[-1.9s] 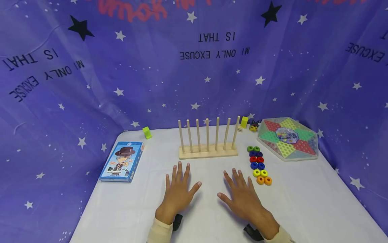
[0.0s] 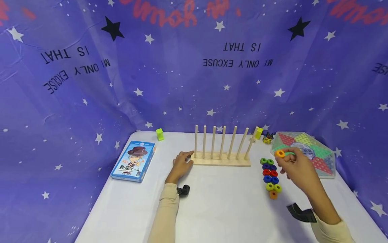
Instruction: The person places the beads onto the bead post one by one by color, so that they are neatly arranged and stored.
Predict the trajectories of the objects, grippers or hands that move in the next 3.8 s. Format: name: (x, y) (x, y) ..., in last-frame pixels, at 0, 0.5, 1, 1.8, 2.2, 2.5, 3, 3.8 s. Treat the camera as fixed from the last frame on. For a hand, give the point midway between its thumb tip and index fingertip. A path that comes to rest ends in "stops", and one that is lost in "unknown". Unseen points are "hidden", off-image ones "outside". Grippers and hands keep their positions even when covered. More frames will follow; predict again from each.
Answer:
orange bead: (279, 154) (210, 122) (198, 124) (196, 156) stops
orange bead: (273, 195) (273, 195) (273, 195) (273, 195) (273, 195) (273, 195) (272, 193) (267, 172)
right hand: (277, 154) (207, 124) (195, 126) (199, 121) (252, 123) (285, 165) (273, 193) (265, 172)

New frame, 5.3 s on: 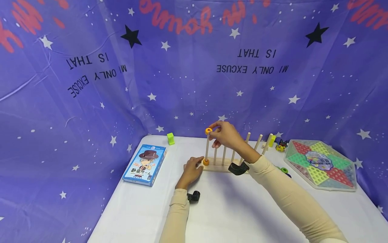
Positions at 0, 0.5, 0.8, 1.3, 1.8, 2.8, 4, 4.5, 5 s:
orange bead: (209, 131) (206, 158) stops
yellow bead: (292, 197) (292, 197) (292, 197) (292, 197) (292, 197) (247, 131) (215, 162) stops
right hand: (207, 131) (240, 128) (287, 148) (295, 192) (291, 197) (246, 131) (217, 128) (261, 136) (290, 183)

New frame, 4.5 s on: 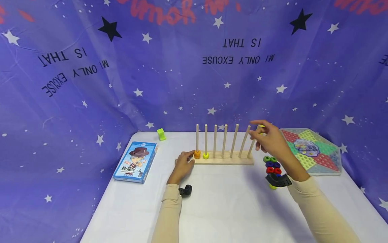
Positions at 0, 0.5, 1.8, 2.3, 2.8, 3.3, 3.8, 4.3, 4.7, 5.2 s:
yellow bead: (273, 186) (273, 186) (270, 159) (221, 123) (207, 122) (206, 153) stops
blue bead: (278, 178) (278, 178) (278, 178) (278, 178) (278, 178) (278, 178) (278, 178) (278, 177) (278, 177) (281, 162)
right hand: (249, 128) (279, 173) (268, 159) (220, 125) (204, 124) (206, 122) (268, 130) (279, 175) (277, 177) (280, 162)

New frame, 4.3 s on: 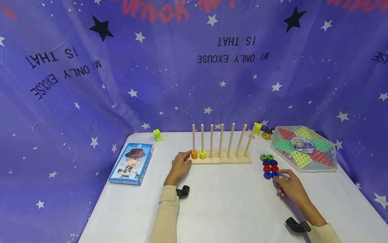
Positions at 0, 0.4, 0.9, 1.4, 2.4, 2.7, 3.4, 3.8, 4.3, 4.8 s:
blue bead: (275, 175) (275, 175) (277, 160) (253, 130) (213, 125) (210, 157) stops
blue bead: (267, 175) (267, 175) (267, 175) (267, 175) (267, 175) (267, 175) (267, 175) (266, 175) (267, 175) (267, 158)
right hand: (276, 174) (274, 175) (277, 161) (251, 130) (210, 125) (211, 123) (268, 148) (269, 174) (266, 174) (266, 158)

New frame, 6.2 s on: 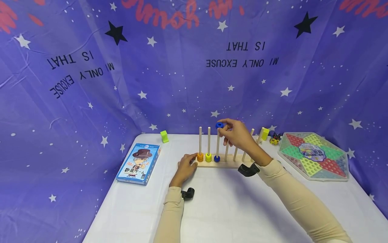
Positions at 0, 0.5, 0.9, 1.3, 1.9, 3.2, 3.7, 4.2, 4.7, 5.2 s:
blue bead: (219, 126) (217, 155) stops
red bead: (279, 174) (279, 174) (279, 174) (279, 174) (279, 174) (258, 127) (232, 125) (226, 159) stops
right hand: (216, 127) (219, 126) (250, 122) (285, 148) (277, 172) (254, 129) (228, 126) (226, 127) (256, 131) (274, 165)

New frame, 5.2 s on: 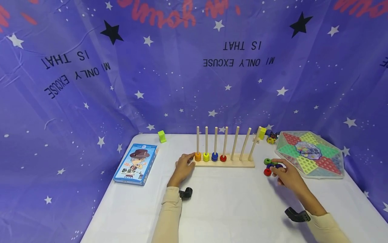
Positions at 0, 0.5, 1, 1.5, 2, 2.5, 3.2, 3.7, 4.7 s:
red bead: (267, 172) (268, 173) (270, 169) (267, 126) (231, 124) (225, 131) (223, 155) stops
dark purple bead: (278, 167) (278, 167) (278, 167) (278, 167) (278, 167) (278, 167) (278, 167) (278, 167) (274, 140)
right hand: (271, 164) (266, 173) (268, 169) (265, 126) (227, 126) (224, 126) (269, 135) (280, 163) (273, 140)

